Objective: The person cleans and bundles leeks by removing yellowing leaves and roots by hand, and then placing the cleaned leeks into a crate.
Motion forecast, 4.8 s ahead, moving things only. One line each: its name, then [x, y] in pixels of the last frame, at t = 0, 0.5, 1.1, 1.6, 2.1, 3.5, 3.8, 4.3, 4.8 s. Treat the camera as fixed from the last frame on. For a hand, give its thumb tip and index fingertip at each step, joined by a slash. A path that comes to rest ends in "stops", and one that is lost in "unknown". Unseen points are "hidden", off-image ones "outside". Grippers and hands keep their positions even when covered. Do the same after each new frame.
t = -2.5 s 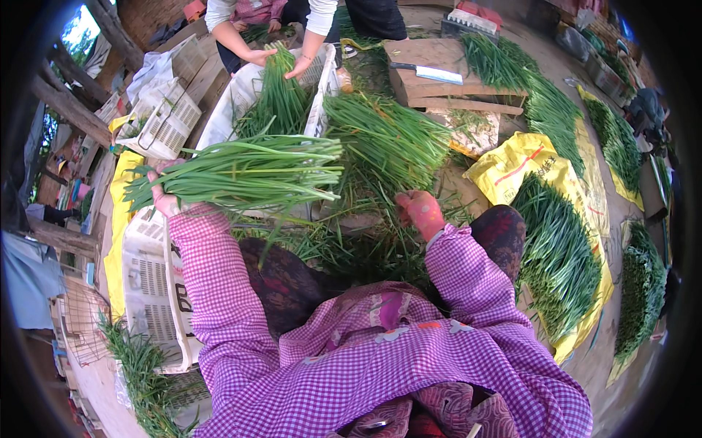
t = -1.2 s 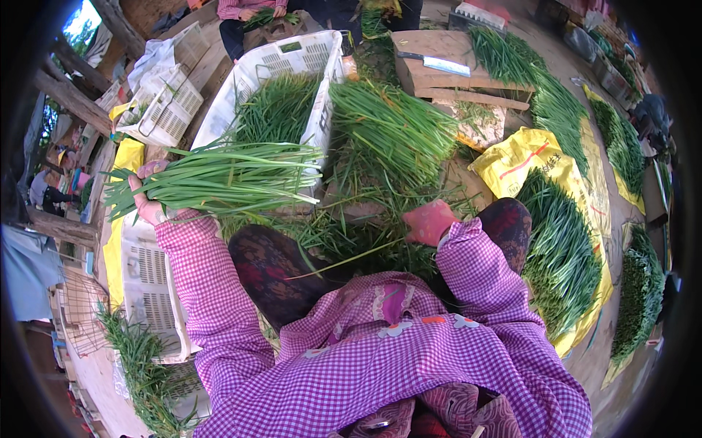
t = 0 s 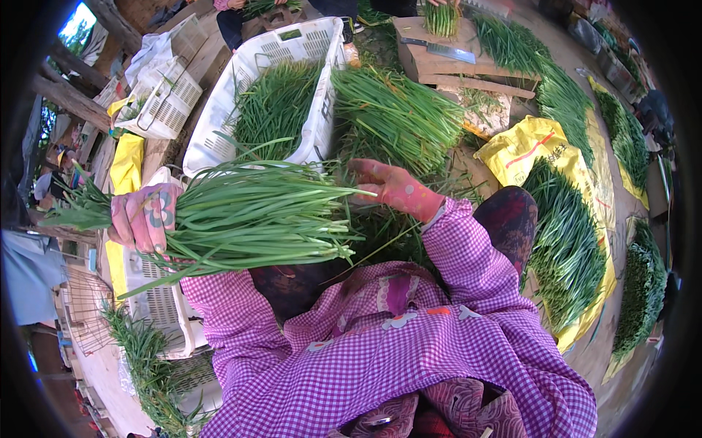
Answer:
bunch of green leeks: [225, 217] [235, 260] [220, 218] [246, 217] [250, 203] [251, 144] [245, 146] [249, 142] [241, 146]
left hand: [111, 235]/[132, 245] [150, 292]/[184, 297] [109, 226]/[123, 231] [141, 179]/[151, 199] [139, 188]/[148, 194] [180, 132]/[189, 128] [174, 147]/[181, 140] [173, 153]/[180, 146] [174, 156]/[180, 148]
right hand: [360, 186]/[353, 166] [303, 213]/[288, 195] [392, 175]/[390, 165] [342, 190]/[339, 185] [382, 176]/[383, 174] [351, 180]/[341, 195] [408, 169]/[403, 178] [322, 200]/[335, 185] [390, 244]/[394, 237]

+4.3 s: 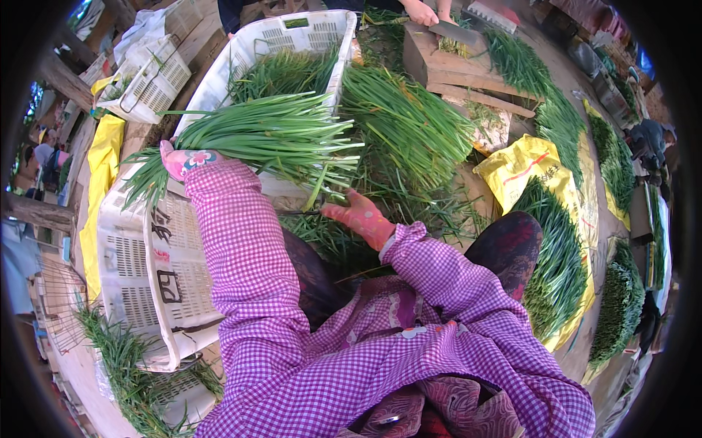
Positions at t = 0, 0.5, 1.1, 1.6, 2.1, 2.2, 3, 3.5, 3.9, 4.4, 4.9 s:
bunch of green leeks: [250, 138] [240, 141] [239, 138] [240, 149] [248, 139] [248, 139] [259, 143] [252, 150] [223, 159] [229, 165] [251, 161]
left hand: [161, 144]/[169, 135] [161, 148]/[170, 139] [171, 133]/[183, 128] [167, 147]/[178, 140] [170, 146]/[179, 138] [167, 147]/[177, 135] [177, 130]/[191, 124] [170, 141]/[180, 138] [139, 168]/[145, 159] [135, 163]/[143, 162] [145, 141]/[158, 140]
right hand: [326, 209]/[338, 192] [392, 258]/[395, 251] [282, 161]/[272, 176] [388, 273]/[388, 265] [341, 193]/[332, 191] [342, 185]/[336, 187] [348, 176]/[347, 189] [382, 175]/[376, 183] [426, 159]/[417, 166] [374, 172]/[367, 160] [389, 161]/[384, 158]

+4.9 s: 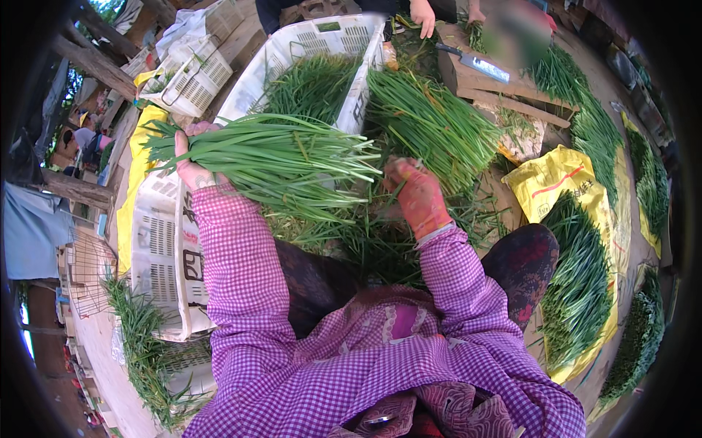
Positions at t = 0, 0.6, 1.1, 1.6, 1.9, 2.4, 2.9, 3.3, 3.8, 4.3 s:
bunch of green leeks: [269, 158] [290, 161] [276, 161] [267, 168] [245, 177] [335, 183] [498, 168] [536, 187] [519, 209] [529, 207]
left hand: [175, 136]/[186, 136] [198, 126]/[208, 128] [181, 134]/[191, 135] [193, 126]/[206, 129] [162, 149]/[177, 153] [373, 208]/[383, 169] [444, 176]/[407, 90] [379, 238]/[381, 229] [427, 250]/[424, 233] [426, 201]/[425, 167]
right hand: [403, 163]/[398, 161] [357, 195]/[359, 170] [416, 176]/[420, 170] [358, 190]/[358, 182] [384, 192]/[392, 175] [346, 259]/[339, 169] [488, 162]/[489, 137] [594, 193]/[589, 181] [592, 192]/[589, 180] [600, 200]/[593, 183]

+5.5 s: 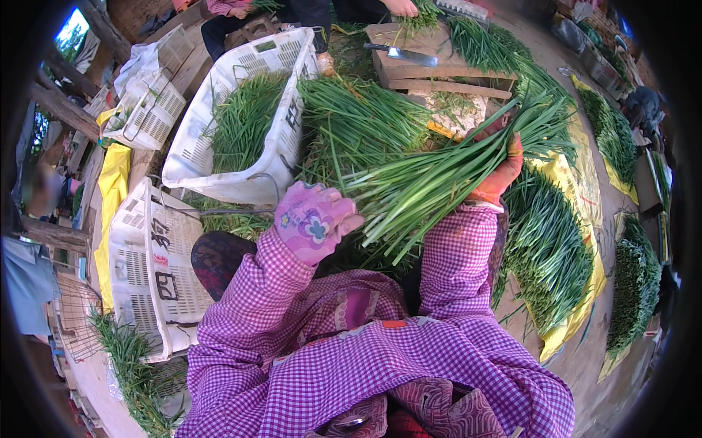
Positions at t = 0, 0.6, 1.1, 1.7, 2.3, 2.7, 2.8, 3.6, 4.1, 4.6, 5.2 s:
bunch of green leeks: [455, 173] [450, 180] [453, 181] [449, 182] [458, 182] [447, 181] [457, 183] [447, 190] [446, 188] [450, 186] [449, 180]
left hand: [350, 219]/[337, 216] [298, 194]/[297, 158] [261, 201]/[261, 184] [352, 210]/[351, 201] [271, 217]/[260, 205] [332, 217]/[338, 223] [273, 198]/[285, 203] [301, 196]/[300, 190] [333, 213]/[334, 206] [279, 222]/[267, 205] [328, 208]/[327, 214]
right hand: [518, 136]/[505, 122] [526, 141]/[518, 126] [536, 144]/[525, 131] [522, 141]/[511, 119] [540, 146]/[531, 134] [533, 146]/[524, 129] [538, 151]/[530, 129] [530, 141]/[515, 122] [533, 148]/[521, 120] [535, 149]/[529, 127] [539, 150]/[534, 139]

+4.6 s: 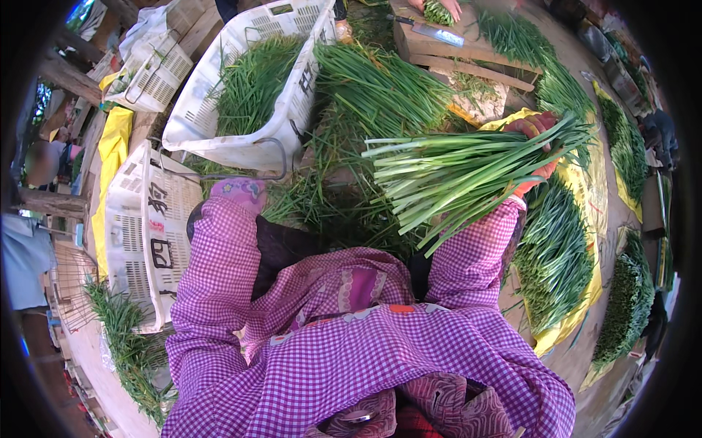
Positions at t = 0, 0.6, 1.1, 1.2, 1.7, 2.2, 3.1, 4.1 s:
bunch of green leeks: [472, 170] [470, 163] [463, 162] [464, 163] [458, 160] [412, 126] [303, 139] [314, 140]
left hand: [283, 192]/[271, 173] [338, 180]/[336, 186] [313, 163]/[303, 141] [368, 180]/[365, 155] [262, 148]/[255, 134] [388, 226]/[381, 180] [322, 197]/[334, 187] [319, 197]/[337, 185]
right hand: [563, 146]/[559, 122] [566, 148]/[562, 135] [555, 137]/[546, 119] [548, 133]/[539, 116] [540, 129]/[533, 113] [423, 97]/[414, 100] [353, 133]/[357, 135] [351, 135]/[351, 143]

